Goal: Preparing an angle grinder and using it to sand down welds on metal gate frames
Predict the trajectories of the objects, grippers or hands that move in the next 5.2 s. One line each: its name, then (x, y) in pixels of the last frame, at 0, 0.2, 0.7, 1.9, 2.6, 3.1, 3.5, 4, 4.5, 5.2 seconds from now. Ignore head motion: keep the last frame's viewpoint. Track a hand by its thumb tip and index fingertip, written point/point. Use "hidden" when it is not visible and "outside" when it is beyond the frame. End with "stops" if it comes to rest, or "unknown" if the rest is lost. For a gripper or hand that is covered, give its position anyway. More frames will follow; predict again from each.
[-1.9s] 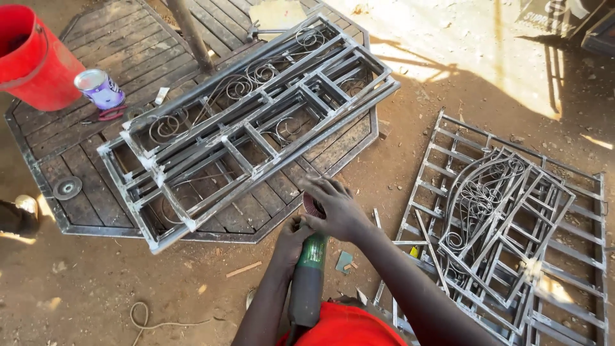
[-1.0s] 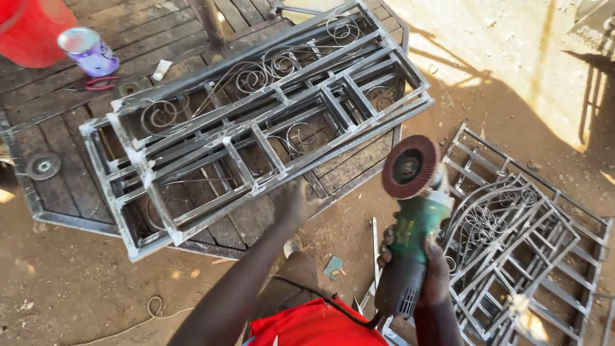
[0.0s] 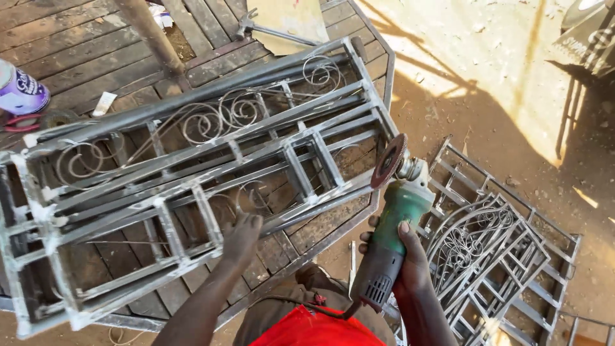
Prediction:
green angle grinder: (396, 226) (410, 211) (390, 189) (365, 238) (351, 246) (348, 242) (390, 224) (431, 202) (439, 202) (407, 224)
left hand: (261, 241)/(261, 226) (243, 244)/(245, 223) (390, 243)/(367, 213) (274, 248)/(264, 224) (254, 243)/(255, 227) stops
right hand: (402, 227)/(376, 221) (414, 208)/(396, 206) (391, 182)/(373, 189) (349, 254)/(370, 238) (337, 265)/(356, 247) (333, 260)/(352, 245) (374, 235)/(394, 226) (415, 208)/(437, 204) (424, 208)/(442, 200) (398, 232)/(405, 220)

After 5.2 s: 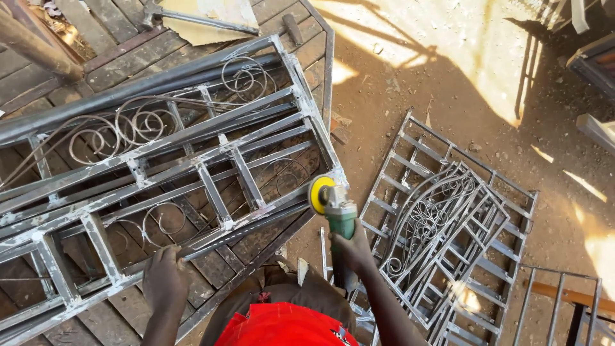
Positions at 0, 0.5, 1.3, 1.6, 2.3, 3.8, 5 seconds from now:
green angle grinder: (341, 226) (347, 223) (372, 187) (370, 189) (279, 242) (249, 272) (244, 274)
left hand: (181, 264)/(180, 249) (179, 264)/(179, 250) (179, 263)/(180, 249) (181, 263)/(181, 249) (181, 288)/(180, 290) (118, 312)/(122, 315) (145, 326)/(152, 328)
right hand: (331, 236)/(341, 220) (336, 229)/(346, 217) (358, 197)/(379, 188) (357, 199)/(378, 186) (271, 263)/(289, 239) (237, 292)/(258, 270) (230, 299)/(255, 273)

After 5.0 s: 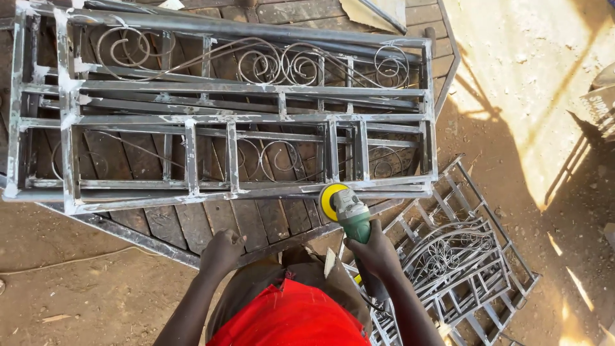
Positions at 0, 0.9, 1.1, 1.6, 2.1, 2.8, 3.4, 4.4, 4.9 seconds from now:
green angle grinder: (357, 229) (361, 181) (367, 178) (416, 152) (474, 137) (469, 111) (469, 108) (467, 130) (469, 135)
left hand: (245, 239)/(241, 244) (352, 238)/(350, 240) (373, 240)/(356, 226) (430, 203)/(421, 197) (469, 178)/(450, 178) (423, 179)/(414, 171) (422, 178)/(414, 172) (417, 180)/(406, 177) (414, 181)/(404, 178)
right hand: (343, 244)/(362, 233) (349, 187)/(356, 181) (356, 185)/(357, 186) (411, 168)/(418, 160) (460, 148)/(470, 148) (459, 124)/(467, 120) (459, 123)/(467, 117) (460, 144)/(466, 136) (461, 150)/(468, 141)

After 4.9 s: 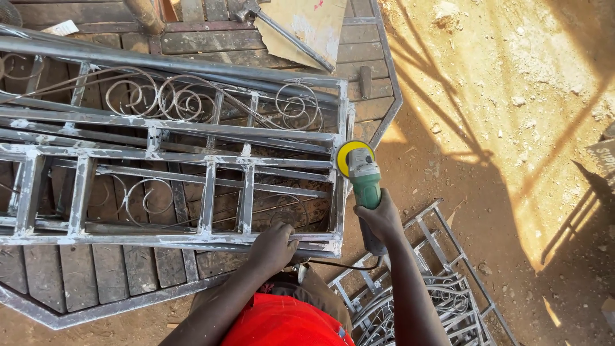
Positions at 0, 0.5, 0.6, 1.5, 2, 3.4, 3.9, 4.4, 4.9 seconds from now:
green angle grinder: (367, 192) (362, 189) (363, 189) (366, 186) (364, 201) (357, 244) (353, 123) (349, 125) (354, 121)
left hand: (298, 240)/(293, 234) (294, 243)/(291, 234) (292, 241)/(290, 234) (291, 240)/(289, 234) (289, 244)/(288, 236) (289, 283)/(273, 290) (269, 261)/(263, 270) (271, 242)/(265, 236) (269, 241)/(265, 238)
right hand: (353, 210)/(370, 198) (349, 208)/(366, 195) (349, 206)/(366, 194) (351, 204)/(369, 193) (348, 222)/(367, 211) (343, 258)/(353, 248) (342, 135)/(349, 134) (338, 138)/(350, 134) (343, 132)/(356, 128)

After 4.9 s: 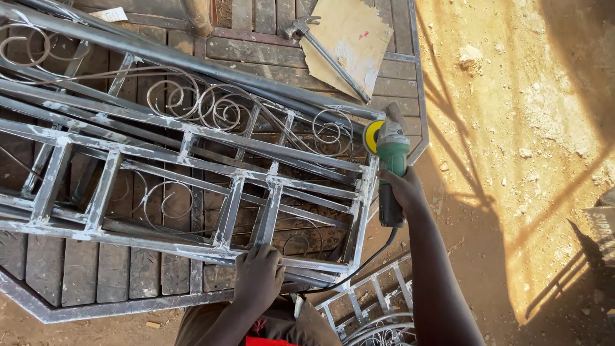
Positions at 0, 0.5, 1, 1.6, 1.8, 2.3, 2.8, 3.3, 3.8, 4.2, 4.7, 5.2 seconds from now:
green angle grinder: (391, 163) (394, 159) (390, 163) (395, 161) (396, 172) (392, 165) (349, 193) (369, 206) (203, 173) (224, 173) (181, 169) (310, 207)
metal gate frame with scrollwork: (161, 149) (161, 149) (161, 149) (161, 149) (161, 149) (161, 149) (161, 149) (161, 149) (161, 149) (165, 145) (174, 143) (174, 156)
left hand: (283, 268)/(280, 264) (283, 263)/(279, 259) (283, 263)/(278, 259) (284, 264)/(279, 259) (284, 264)/(279, 261) (284, 263)/(279, 259) (334, 234)/(337, 235) (367, 234)/(357, 244) (209, 197)/(217, 211) (81, 210)/(56, 191) (93, 216)/(78, 207) (94, 237)/(87, 215)
right hand: (379, 173)/(390, 169) (382, 172)/(393, 168) (379, 173)/(387, 170) (383, 171)/(387, 170) (384, 177)/(389, 176) (385, 178)/(389, 176) (334, 209)/(351, 204) (347, 216)/(369, 221) (183, 193)/(218, 183) (193, 183)/(229, 188) (154, 187)/(198, 184) (283, 213)/(307, 218)

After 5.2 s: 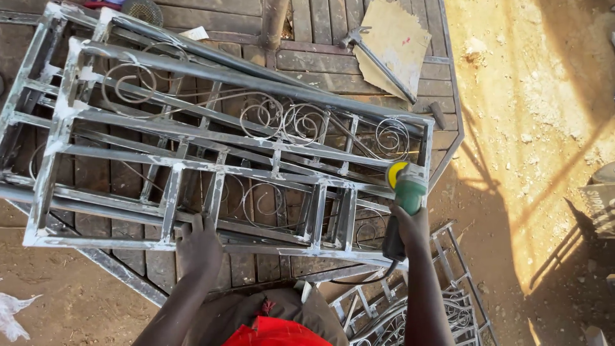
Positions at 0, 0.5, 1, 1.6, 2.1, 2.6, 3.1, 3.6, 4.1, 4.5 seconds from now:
green angle grinder: (406, 202) (338, 206) (276, 196) (240, 200) (171, 185) (114, 187) (120, 182) (37, 158) (36, 131) (43, 125)
metal gate frame with scrollwork: (252, 161) (251, 176) (252, 162) stops
left hand: (217, 237)/(208, 219) (219, 255)/(200, 251) (262, 228)/(269, 236) (219, 226)/(225, 245) (159, 221)/(173, 237) (109, 230)/(133, 238) (101, 220)/(123, 233) (30, 204)/(68, 209) (25, 172)/(66, 178) (35, 163)/(73, 168)
right hand: (385, 208)/(400, 211) (326, 221)/(344, 215) (253, 212)/(270, 208) (203, 212)/(230, 213) (141, 207)/(170, 199) (84, 214)/(121, 203) (85, 205)/(130, 195) outside/(55, 167) (17, 160)/(61, 136) (26, 153)/(65, 129)

